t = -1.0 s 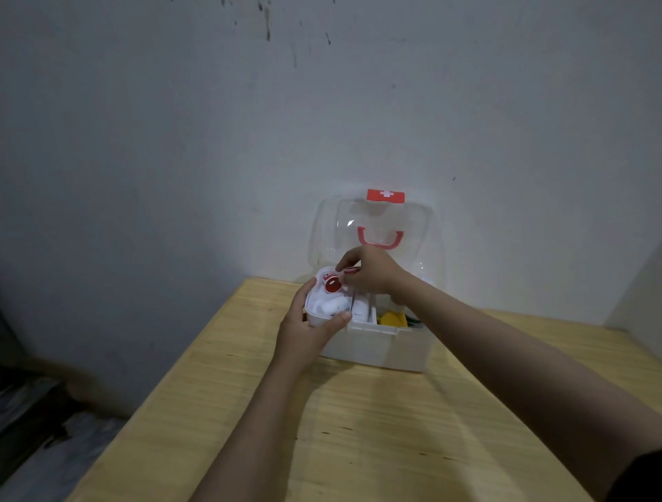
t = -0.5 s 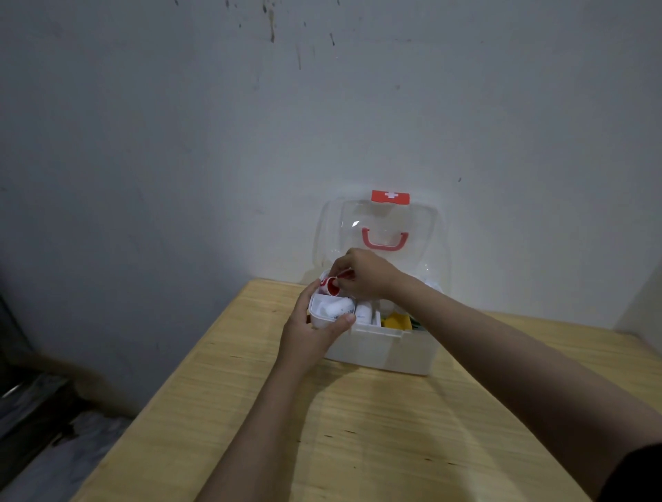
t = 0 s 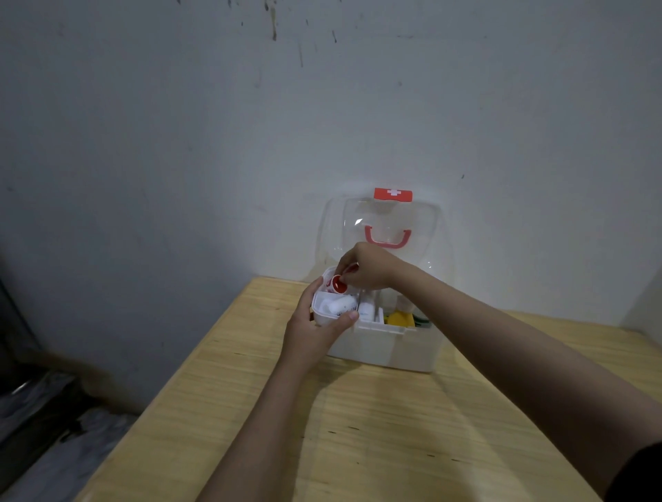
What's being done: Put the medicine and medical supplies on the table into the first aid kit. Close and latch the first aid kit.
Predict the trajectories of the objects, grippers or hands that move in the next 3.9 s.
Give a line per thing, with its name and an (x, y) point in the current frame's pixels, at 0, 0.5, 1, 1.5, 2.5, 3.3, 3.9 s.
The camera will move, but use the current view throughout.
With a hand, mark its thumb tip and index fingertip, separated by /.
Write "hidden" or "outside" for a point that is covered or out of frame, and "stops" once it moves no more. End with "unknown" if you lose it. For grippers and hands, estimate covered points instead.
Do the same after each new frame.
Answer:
clear first aid kit lid with red handle and latch: (386, 232) (386, 232) (386, 232) (386, 232) (387, 248) (380, 293) (383, 295)
right hand: (343, 277)/(336, 276) (348, 285)/(348, 280) (378, 267)/(375, 260) (359, 267)/(354, 264) (410, 246)/(439, 241) (411, 330)/(416, 306) (391, 331)/(403, 304)

